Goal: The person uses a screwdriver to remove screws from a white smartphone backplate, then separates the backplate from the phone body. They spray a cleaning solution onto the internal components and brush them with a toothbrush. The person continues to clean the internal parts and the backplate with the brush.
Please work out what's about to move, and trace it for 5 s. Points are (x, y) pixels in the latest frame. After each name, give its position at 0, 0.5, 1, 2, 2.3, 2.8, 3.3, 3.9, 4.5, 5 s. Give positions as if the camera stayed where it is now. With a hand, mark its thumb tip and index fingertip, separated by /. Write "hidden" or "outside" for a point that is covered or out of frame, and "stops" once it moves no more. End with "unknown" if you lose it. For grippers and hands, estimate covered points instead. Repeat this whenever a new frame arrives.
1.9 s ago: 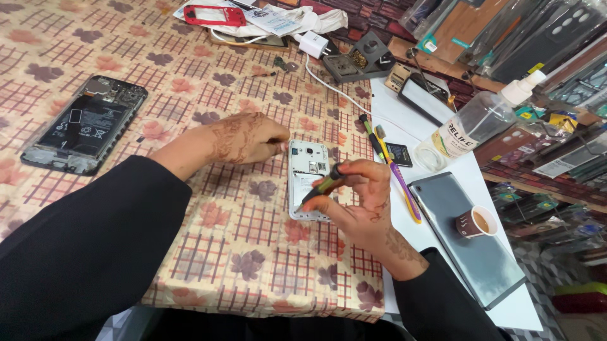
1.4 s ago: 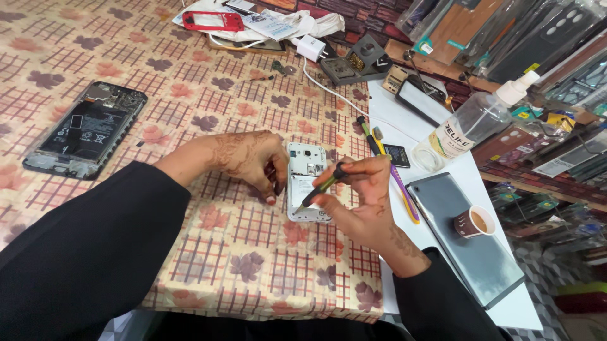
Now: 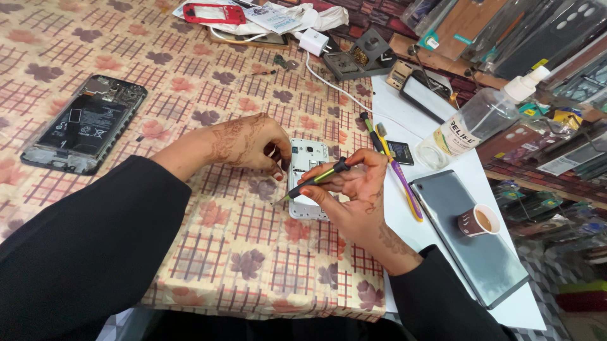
black and green screwdriver: (311, 182) (350, 171) (372, 174) (363, 179) (365, 178) (366, 179) (367, 180) (365, 179) (363, 181) (354, 188)
left hand: (275, 178)/(282, 166) (301, 184)/(306, 145) (297, 170)/(304, 141) (311, 189)/(316, 169) (317, 231)/(329, 210) (311, 225)/(324, 216) (312, 227)/(324, 215) (310, 224)/(324, 214) (310, 225)/(321, 215) (310, 214)/(315, 201)
right hand: (311, 190)/(345, 167) (351, 170)/(393, 141) (373, 172)/(409, 144) (365, 178)/(394, 151) (365, 178)/(395, 151) (369, 177)/(399, 150) (367, 177)/(398, 149) (367, 176)/(397, 151) (364, 182)/(394, 155) (354, 207)/(382, 177)

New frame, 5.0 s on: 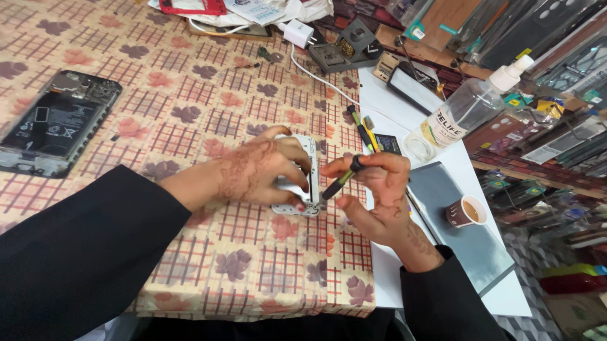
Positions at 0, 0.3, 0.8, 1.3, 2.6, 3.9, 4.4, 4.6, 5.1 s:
left hand: (297, 210)/(301, 197) (261, 154)/(271, 147) (250, 155)/(260, 152) (296, 179)/(298, 174) (282, 223)/(312, 135) (283, 192)/(287, 129) (282, 192)/(286, 130) (281, 192)/(286, 132) (300, 214)/(309, 152)
right hand: (340, 202)/(367, 171) (331, 223)/(369, 179) (348, 192)/(376, 170) (343, 190)/(375, 171) (344, 190)/(368, 175) (336, 184)/(379, 155) (333, 186)/(371, 149) stops

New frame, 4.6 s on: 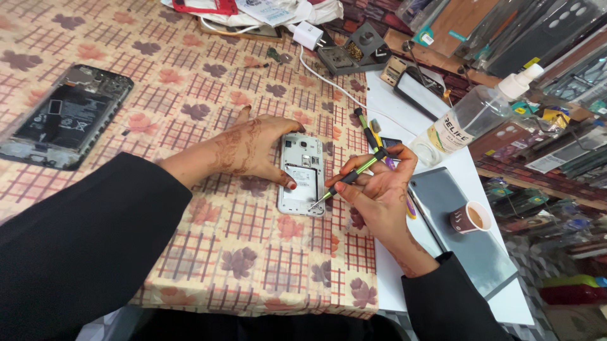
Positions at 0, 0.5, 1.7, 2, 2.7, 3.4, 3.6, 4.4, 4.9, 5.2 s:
black and green screwdriver: (349, 178) (350, 176) (351, 178) (353, 185) (348, 195) (348, 193) (344, 188) stops
left hand: (289, 191)/(295, 130) (306, 212)/(318, 152) (298, 214)/(315, 155) (298, 215)/(316, 154) (298, 216)/(318, 155) (299, 216)/(319, 154) (301, 216)/(318, 156) (300, 214)/(320, 167) (300, 210)/(316, 162) (297, 209)/(306, 143)
right hand: (341, 186)/(381, 151) (341, 185)/(381, 150) (342, 187)/(382, 152) (341, 196)/(384, 165) (341, 206)/(378, 183) (338, 205)/(376, 178) (338, 205)/(365, 174) (338, 201)/(369, 173) (334, 201)/(362, 171) (338, 203)/(367, 171)

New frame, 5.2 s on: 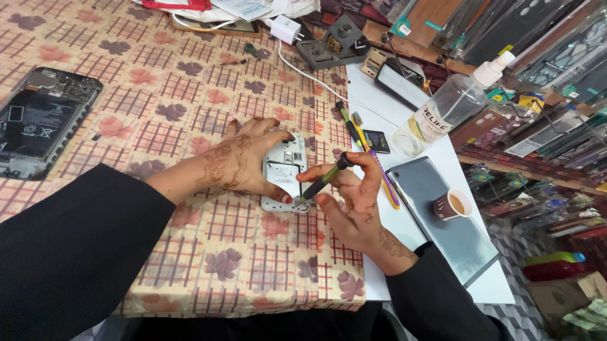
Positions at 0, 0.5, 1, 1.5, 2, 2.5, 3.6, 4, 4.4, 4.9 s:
black and green screwdriver: (322, 181) (320, 185) (319, 189) (324, 187) (340, 167) (376, 152) (369, 148) (369, 152) (349, 151) (342, 151)
white smartphone with exposed back: (285, 172) (284, 173) (284, 172) (284, 173) (286, 177) (296, 197) (307, 196) (295, 206) (292, 215) (294, 215)
left hand: (281, 206)/(288, 140) (283, 207)/(286, 142) (283, 207)/(285, 139) (285, 206)/(286, 139) (284, 209)/(288, 134) (299, 214)/(306, 142) (307, 197)/(323, 135) (299, 204)/(302, 144) stops
right hand: (321, 199)/(348, 165) (323, 192)/(349, 168) (310, 211)/(346, 172) (309, 209)/(350, 171) (339, 169)/(375, 140) (373, 150)/(412, 126) (360, 151)/(400, 127) (363, 153)/(404, 130) (344, 154)/(380, 127) (337, 154)/(367, 126)

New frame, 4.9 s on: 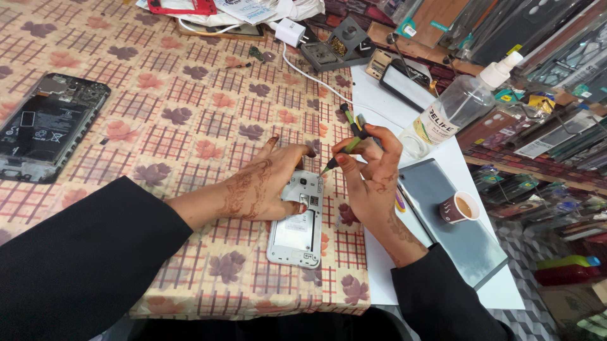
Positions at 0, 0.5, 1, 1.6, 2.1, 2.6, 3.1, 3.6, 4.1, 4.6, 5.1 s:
black and green screwdriver: (343, 154) (332, 146) (339, 146) (341, 148) (340, 149) (343, 151) (342, 149) (339, 152) (343, 150) (344, 149) (314, 142)
left hand: (300, 210)/(305, 152) (301, 210)/(304, 154) (303, 214)/(305, 149) (271, 226)/(302, 148) (298, 220)/(306, 159) (302, 213)/(309, 180) (299, 213)/(309, 179) (303, 213)/(312, 179) (303, 214)/(310, 181) (304, 181)/(303, 173) (257, 156)/(263, 150)
right hand: (339, 157)/(368, 129) (322, 149)/(348, 116) (331, 151)/(361, 116) (340, 153)/(367, 113) (331, 158)/(360, 117) (338, 154)/(373, 112) (342, 157)/(373, 115) (337, 159)/(363, 117) (345, 160)/(370, 119) (343, 159)/(380, 122) (312, 153)/(339, 115)

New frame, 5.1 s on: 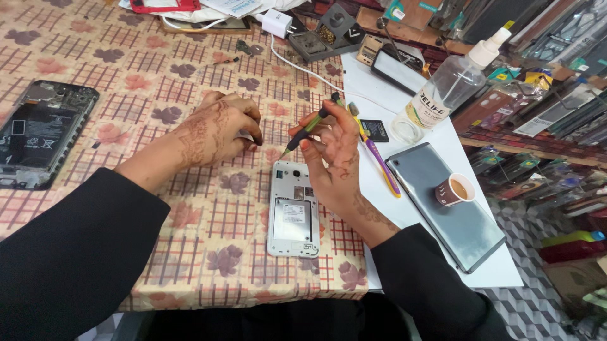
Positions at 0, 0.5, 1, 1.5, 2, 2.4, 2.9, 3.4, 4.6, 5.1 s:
black and green screwdriver: (303, 133) (300, 136) (294, 137) (291, 133) (290, 133) (289, 133) (288, 133) (290, 132) (293, 131) (299, 127)
left hand: (249, 151)/(255, 144) (235, 145)/(252, 141) (249, 142)/(252, 135) (249, 151)/(252, 143) (240, 146)/(248, 138) (242, 145)/(247, 137) (241, 148)/(248, 142) (241, 144)/(251, 138) (277, 189)/(277, 142) (271, 167)/(273, 159)
right hand: (303, 144)/(327, 104) (300, 145)/(323, 105) (289, 145)/(309, 104) (284, 142)/(303, 100) (279, 142)/(307, 103) (284, 137)/(304, 97) (285, 139)/(306, 101) (280, 142)/(300, 101) (286, 140)/(309, 96) (300, 133)/(324, 93)

